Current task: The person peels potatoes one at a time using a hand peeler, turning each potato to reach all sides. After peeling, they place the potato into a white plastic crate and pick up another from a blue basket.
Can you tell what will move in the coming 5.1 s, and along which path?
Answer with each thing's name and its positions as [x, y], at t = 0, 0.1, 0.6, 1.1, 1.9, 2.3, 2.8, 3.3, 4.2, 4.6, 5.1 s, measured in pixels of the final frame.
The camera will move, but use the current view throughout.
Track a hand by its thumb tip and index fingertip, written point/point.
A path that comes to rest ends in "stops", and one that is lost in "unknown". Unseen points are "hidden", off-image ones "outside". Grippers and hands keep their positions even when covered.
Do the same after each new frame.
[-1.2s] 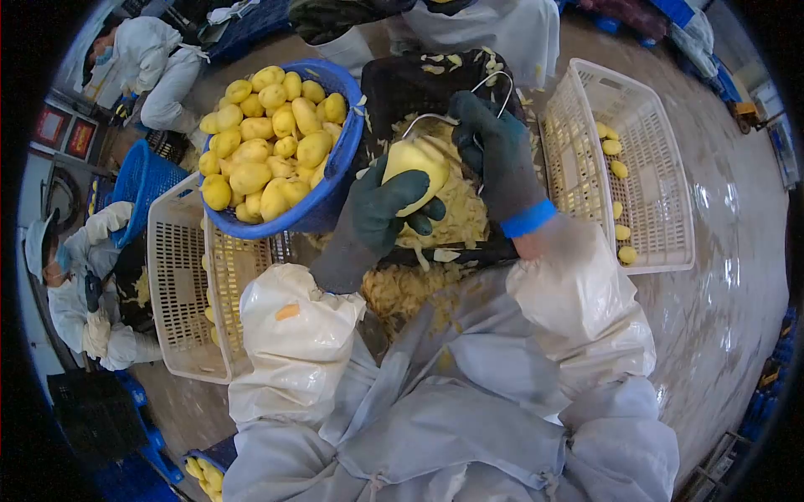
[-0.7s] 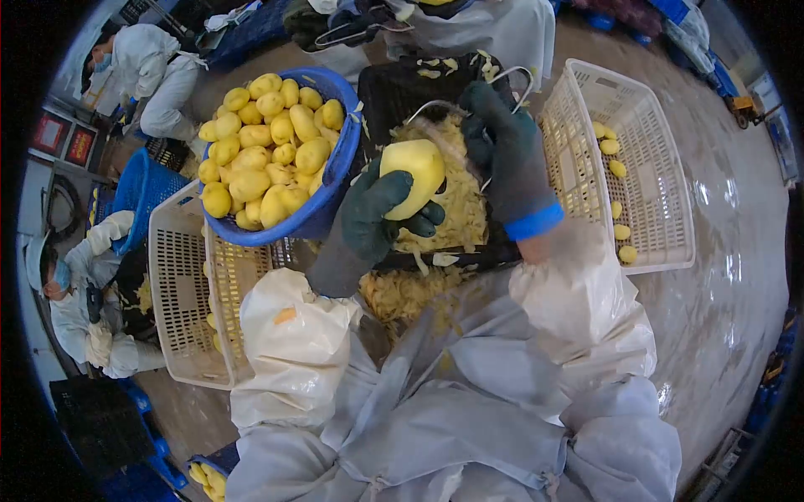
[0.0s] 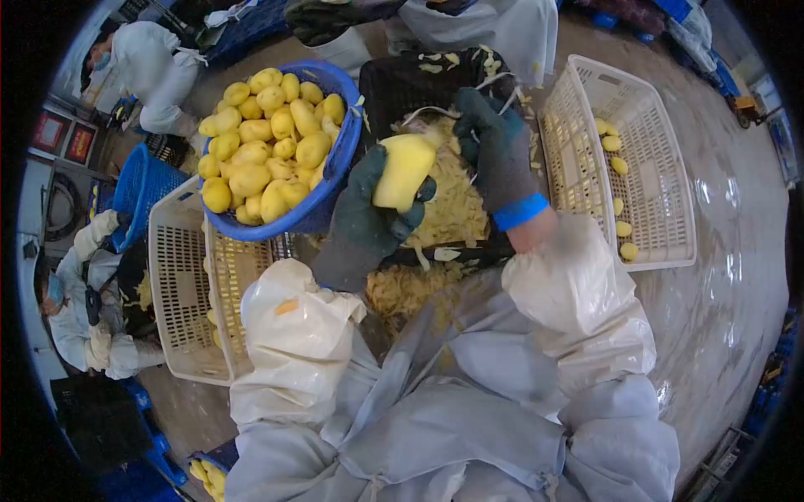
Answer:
metal hand peeler: [460, 114] [482, 108] [480, 108] [451, 127] [481, 111] [421, 180] [438, 159] [412, 181] [462, 122] [434, 140] [443, 112]
large pale peeled potato: [403, 171] [400, 169] [393, 167] [419, 173] [413, 178] [354, 122] hidden hidden hidden hidden hidden
yellow oval potato: hidden hidden hidden hidden hidden hidden hidden hidden [371, 139] [408, 179] [399, 177]
left hand: [372, 149]/[415, 155] [368, 146]/[411, 152] [367, 149]/[422, 156] [436, 183]/[431, 164] [388, 158]/[438, 175] [357, 118]/[378, 114] [442, 75]/[446, 72] [299, 202]/[305, 184] [344, 114]/[389, 118] [382, 142]/[421, 147] [366, 150]/[416, 159]
right hand: [470, 98]/[467, 109] [484, 92]/[480, 100] [491, 91]/[485, 100] [470, 99]/[459, 108] [480, 96]/[480, 105] [424, 157]/[418, 171] [449, 138]/[434, 146] [417, 157]/[419, 169] [471, 99]/[462, 102] [428, 128]/[429, 134] [450, 101]/[451, 113]

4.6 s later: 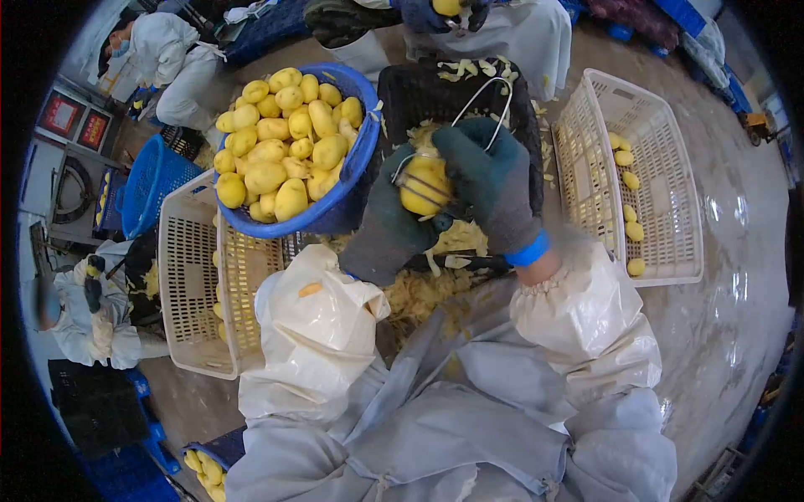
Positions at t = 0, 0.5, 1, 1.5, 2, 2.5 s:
metal hand peeler: [452, 148] [462, 121] [506, 111] [465, 128] [448, 161] [486, 116]
left hand: [401, 147]/[439, 154] [385, 154]/[433, 165] [395, 155]/[437, 168] [387, 160]/[432, 167] [386, 163]/[410, 159] [392, 159]/[425, 167]
right hand: [447, 136]/[447, 141] [469, 111]/[470, 122] [512, 93]/[507, 102] [460, 126]/[458, 134] [444, 140]/[444, 151] [489, 105]/[488, 122]

